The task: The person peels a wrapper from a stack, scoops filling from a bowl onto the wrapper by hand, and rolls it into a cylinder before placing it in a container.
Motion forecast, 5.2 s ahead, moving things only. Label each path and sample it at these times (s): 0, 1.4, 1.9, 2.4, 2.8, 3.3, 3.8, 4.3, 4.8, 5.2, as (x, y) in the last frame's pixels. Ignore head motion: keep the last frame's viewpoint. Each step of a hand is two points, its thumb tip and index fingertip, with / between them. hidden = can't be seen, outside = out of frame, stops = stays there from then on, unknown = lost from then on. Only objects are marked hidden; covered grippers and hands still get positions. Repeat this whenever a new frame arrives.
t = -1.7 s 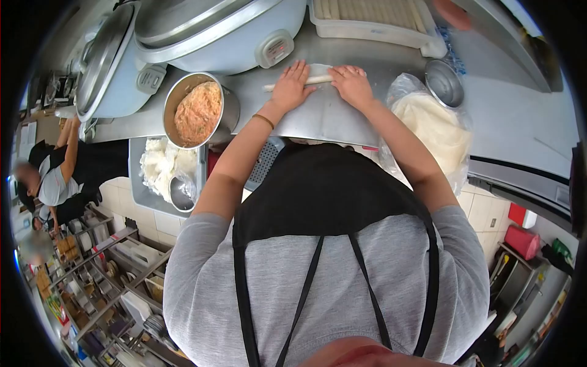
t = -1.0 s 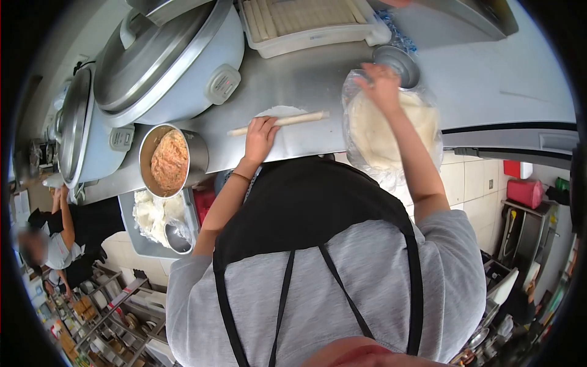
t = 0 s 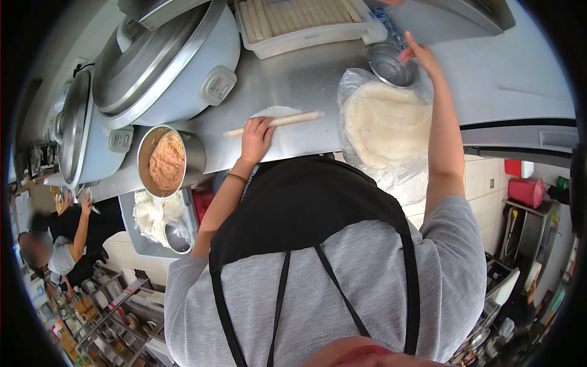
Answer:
rolled spring roll: (275, 122) (263, 125) (271, 123) (274, 122) (273, 124) (271, 118) (273, 107) (279, 124) (284, 104) (260, 122)
left hand: (273, 128)/(271, 119) (254, 133)/(248, 125) (253, 133)/(248, 125) (253, 133)/(248, 125) (263, 142)/(262, 125) (263, 129)/(263, 115) (270, 115)/(271, 103) (274, 133)/(271, 115) (301, 106)/(297, 106) (286, 96)/(284, 104)
right hand: (403, 35)/(403, 58) (267, 138)/(244, 123) (296, 130)/(277, 112) unknown

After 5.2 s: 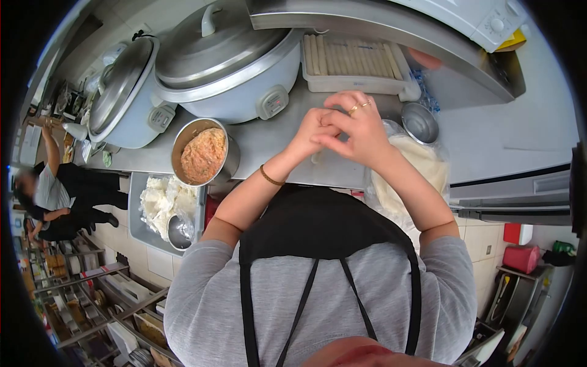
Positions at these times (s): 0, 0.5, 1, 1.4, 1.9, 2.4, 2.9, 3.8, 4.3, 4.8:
rolled spring roll: (319, 139) (315, 140) (312, 136) (309, 132) (326, 110) (308, 129) (307, 129) (304, 133) (304, 136) (324, 144)
left hand: (343, 126)/(338, 132) (334, 131)/(327, 136) (332, 128)/(325, 133) (327, 116)/(323, 124) (251, 100)/(265, 95) (325, 122)/(325, 116) (324, 118)/(324, 124) (323, 126)/(318, 132) (325, 129)/(320, 136) (303, 111)/(307, 118)
right hand: (324, 136)/(330, 122) (313, 157)/(321, 130) (310, 153)/(326, 129) (315, 142)/(316, 116) (347, 107)/(345, 103) (311, 122)/(310, 116) (313, 135)/(321, 116) (308, 153)/(316, 126) (304, 159)/(312, 133) (326, 125)/(324, 111)

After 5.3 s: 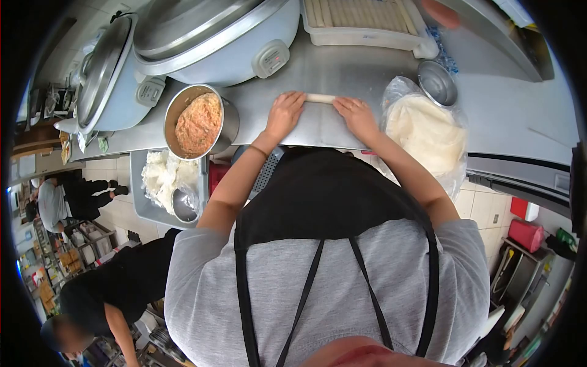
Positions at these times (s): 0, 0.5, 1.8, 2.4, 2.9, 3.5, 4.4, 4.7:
rolled spring roll: (321, 98) (323, 91) (360, 9) hidden hidden hidden hidden hidden
thin round white wrapper: hidden (422, 124) (422, 124) (429, 141) (372, 92) (338, 89) (316, 90) (351, 82)
left hand: (303, 107)/(305, 98) (298, 106)/(292, 91) (289, 114)/(289, 108) (309, 94)/(310, 86) (360, 82)/(359, 75) (327, 65)/(328, 67) (301, 67)/(304, 67) (327, 52)/(327, 46)
right hand: (341, 114)/(335, 105) (329, 95)/(328, 81) (357, 5)/outside (438, 117)/(437, 113) (371, 68)/(376, 59) (345, 66)/(350, 63) (447, 113)/(464, 107) (374, 89)/(372, 74)

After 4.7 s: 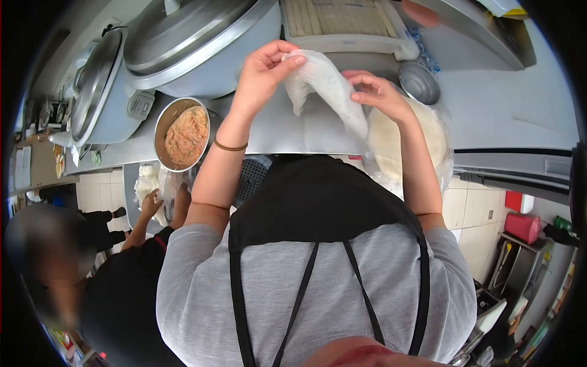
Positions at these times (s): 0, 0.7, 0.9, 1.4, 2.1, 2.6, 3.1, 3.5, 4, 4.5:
thin round white wrapper: (326, 87) (287, 90) (306, 95) (317, 70) (316, 106) stops
left hand: (302, 60)/(302, 54) (289, 66)/(293, 62) (276, 64)/(280, 57) (284, 88)/(287, 83) (215, 126)/(216, 116) (161, 154)/(153, 147) (162, 139)/(158, 129) stops
right hand: (352, 93)/(351, 78) (314, 89)/(307, 56) (326, 81)/(326, 74) (351, 81)/(352, 77) (277, 105)/(269, 102) (192, 118)/(194, 119) (206, 135)/(208, 130) (208, 157)/(208, 150) (210, 155)/(211, 145) (208, 162)/(211, 157)

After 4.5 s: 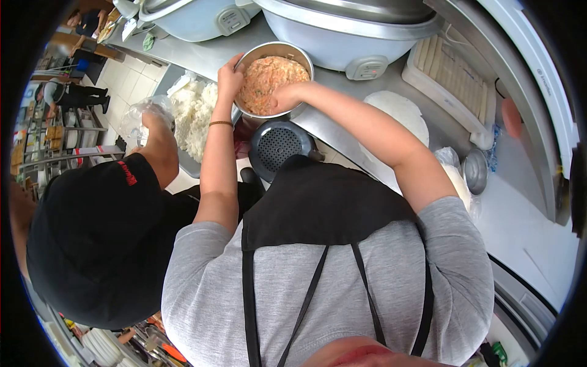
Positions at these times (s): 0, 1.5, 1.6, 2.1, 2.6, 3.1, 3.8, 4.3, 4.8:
portion of orange meat filling: (278, 101) (389, 127) (388, 127) (388, 133) (386, 133) (383, 132) (381, 125) (378, 123) (373, 119)
left hand: (242, 65)/(243, 54) (374, 119)/(380, 109) (383, 126)/(388, 116) (388, 141)/(398, 126) (380, 136)/(386, 129) (377, 130)/(382, 125) (375, 127)/(380, 120) (370, 123)/(376, 116) (370, 119)/(371, 115)
right hand: (273, 117)/(277, 114) (399, 126)/(398, 118) (392, 133)/(389, 126) (383, 140)/(389, 127) (388, 142)/(391, 134) (386, 139)/(389, 134) (380, 130)/(382, 125) (381, 126)/(382, 120) (367, 127)/(372, 117)

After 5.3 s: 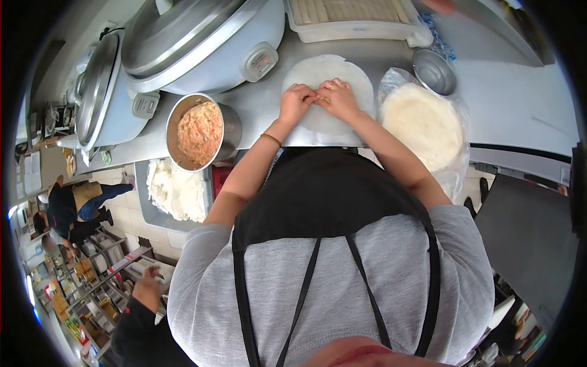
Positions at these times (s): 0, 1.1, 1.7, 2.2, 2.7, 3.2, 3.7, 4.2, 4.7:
portion of orange meat filling: (316, 97) (325, 97) (326, 96) stops
left hand: (317, 99)/(314, 96) (336, 96)/(334, 92) (344, 96)/(343, 91) (354, 96)/(354, 91) (361, 96)/(360, 91) (367, 96)/(365, 90) (323, 60)/(331, 59) (187, 121)/(184, 117) (335, 100)/(336, 81)
right hand: (317, 104)/(318, 95) (346, 98)/(347, 94) (347, 99)/(349, 94) (357, 101)/(358, 92) (367, 98)/(368, 91) (371, 98)/(370, 94) (356, 72)/(352, 66) (360, 95)/(360, 85) (339, 101)/(336, 91)

